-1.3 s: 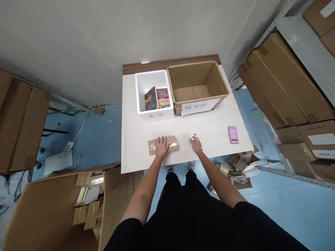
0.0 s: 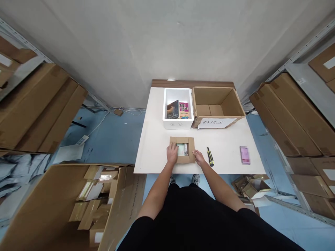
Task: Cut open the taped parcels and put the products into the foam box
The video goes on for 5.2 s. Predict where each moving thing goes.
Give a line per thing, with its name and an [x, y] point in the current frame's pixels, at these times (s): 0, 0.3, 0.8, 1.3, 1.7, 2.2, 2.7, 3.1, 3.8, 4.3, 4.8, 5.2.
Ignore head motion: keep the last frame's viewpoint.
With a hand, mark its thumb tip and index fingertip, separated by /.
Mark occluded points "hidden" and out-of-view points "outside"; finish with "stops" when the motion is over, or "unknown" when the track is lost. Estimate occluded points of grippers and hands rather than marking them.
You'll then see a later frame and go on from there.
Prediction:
small cardboard parcel: [182, 150] [180, 150] [179, 152] [178, 148] [168, 145] [167, 145] [161, 144] [158, 145] [153, 146] stops
green and white product box: [182, 150] [182, 150] [182, 150] [182, 150] [166, 144] [166, 143] [165, 137] [173, 143] [191, 151] [193, 148] [197, 147] [196, 146]
clear plastic wrapping: hidden hidden hidden hidden hidden hidden hidden [177, 138] [186, 153] stops
left hand: [175, 150]/[177, 146] [179, 157]/[178, 160] [181, 168]/[179, 165] [179, 163]/[180, 163] [168, 162]/[170, 159] [165, 161]/[167, 161] [161, 158]/[163, 156] [155, 159]/[157, 160] [150, 161]/[153, 155] [194, 155]/[192, 145] unknown
right hand: [192, 151]/[193, 149] [191, 151]/[194, 148] [182, 152]/[177, 145] [178, 145]/[175, 136] [162, 155]/[168, 145] [164, 152]/[169, 140] [164, 146]/[170, 133] [173, 149]/[178, 137] [191, 151]/[191, 143] [192, 140]/[191, 142] [200, 149]/[198, 144] [198, 149]/[199, 145]

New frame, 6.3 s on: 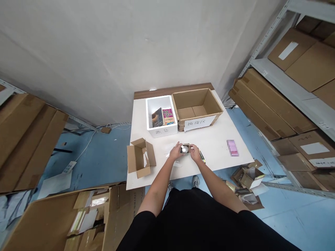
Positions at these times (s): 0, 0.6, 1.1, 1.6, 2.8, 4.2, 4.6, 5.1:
pale green bottle: [184, 149] [185, 146] [195, 134] [189, 127] [178, 124] [188, 122] [187, 139] [185, 144]
left hand: [185, 155]/[182, 143] [187, 154]/[183, 145] [190, 143]/[182, 129] [191, 123]/[178, 105] [180, 119]/[166, 100] [185, 113]/[185, 107] [186, 137]/[187, 127] [186, 148]/[185, 139]
right hand: [191, 149]/[189, 145] [186, 148]/[188, 144] [192, 129]/[199, 122] [192, 140]/[189, 117] [175, 137]/[188, 115] [188, 133]/[188, 119] [191, 149]/[191, 139] [189, 146]/[188, 146]

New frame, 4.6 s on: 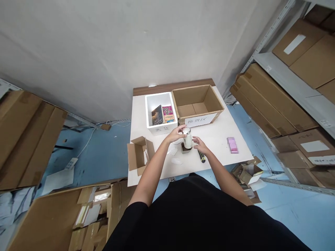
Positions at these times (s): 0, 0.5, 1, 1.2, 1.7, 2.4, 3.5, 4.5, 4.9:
green and white product box: [186, 148] [185, 148] [185, 146] [185, 146] [183, 145] [183, 146] [184, 144] [185, 100] [182, 114]
pale green bottle: [187, 138] [185, 142] [184, 143] [184, 145] hidden hidden hidden hidden hidden
left hand: [186, 136]/[187, 126] [186, 146]/[185, 137] [187, 146]/[182, 141] [188, 147]/[182, 141] [182, 145]/[182, 141] [180, 150]/[182, 144] [183, 146]/[183, 143] [183, 100]/[180, 94] [181, 113]/[180, 112]
right hand: [191, 147]/[191, 138] [189, 145]/[188, 145] [188, 146]/[190, 149] [189, 146]/[191, 149] [186, 151]/[185, 145] [187, 148]/[187, 146] [187, 146]/[188, 144] [187, 101]/[188, 97] [184, 113]/[184, 114]

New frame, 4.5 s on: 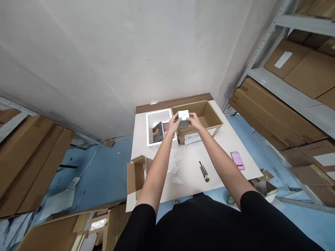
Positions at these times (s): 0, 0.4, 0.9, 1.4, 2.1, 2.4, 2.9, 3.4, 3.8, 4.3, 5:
small cardboard parcel: [138, 176] [138, 176] [138, 176] [138, 176] [138, 176] [138, 176] [138, 176] [148, 170] [140, 177] [142, 179] [152, 172]
green and white product box: [184, 119] [183, 130] stops
clear plastic wrapping: [176, 171] [176, 171] [176, 171] [176, 164] [179, 173] [170, 169] [147, 174] [146, 176] [146, 176] [146, 176] [153, 168]
left hand: [181, 119]/[179, 113] [181, 129]/[181, 128] [164, 139]/[164, 135] [180, 182]/[176, 164] [178, 174]/[180, 170] [169, 171]/[169, 167] [148, 180]/[147, 172] [161, 181]/[158, 174] [151, 185]/[148, 178] [154, 189]/[151, 181] [158, 185]/[156, 178]
right hand: [186, 119]/[187, 115] [185, 129]/[184, 130] [185, 136]/[184, 134] [179, 168]/[178, 160] [179, 173]/[175, 171] [170, 169]/[166, 168] [160, 172]/[154, 165] [190, 190]/[190, 180] [171, 170]/[167, 162] [155, 158]/[153, 160] [156, 175]/[153, 164]

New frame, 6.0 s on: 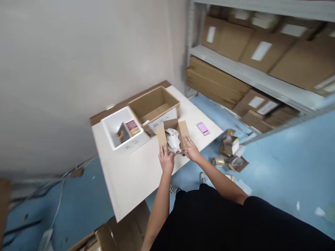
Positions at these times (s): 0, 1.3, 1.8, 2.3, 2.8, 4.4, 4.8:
small cardboard parcel: [173, 137] [241, 175] stops
flat taped parcel with white labels: hidden hidden hidden hidden outside outside [95, 210]
left hand: [174, 155]/[175, 155] [231, 132]/[232, 124] [167, 148]/[163, 140] [94, 224]/[79, 223] outside outside [99, 227]/[73, 240]
right hand: [184, 153]/[182, 152] [243, 132]/[244, 124] [177, 143]/[172, 137] [105, 205]/[91, 205] outside outside [110, 197]/[99, 189]

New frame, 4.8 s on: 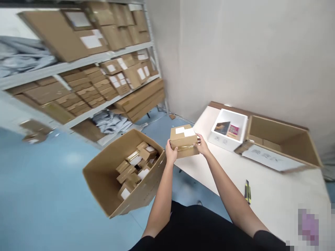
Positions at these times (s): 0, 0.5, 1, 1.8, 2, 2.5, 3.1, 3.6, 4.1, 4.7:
yellow and black utility knife: [248, 192] [248, 192] [248, 192] [246, 188] [245, 187] [252, 169] [230, 160] [230, 162] [232, 163] [234, 162]
flat taped parcel with white labels: [184, 140] [214, 159] [218, 154] [227, 164] [229, 167] stops
left hand: [176, 148]/[169, 138] [205, 173]/[202, 165] [215, 173]/[220, 163] [225, 175]/[222, 157] [229, 179]/[222, 161] [227, 174]/[223, 156] [230, 176]/[225, 157] [228, 175]/[225, 158] stops
right hand: [194, 145]/[194, 135] [222, 175]/[224, 172] [229, 167]/[230, 167] [242, 178]/[244, 172] [245, 189]/[249, 186] [247, 174]/[250, 167] [230, 163]/[230, 155] [230, 164]/[230, 156] [230, 168]/[231, 160] [234, 165]/[234, 157]

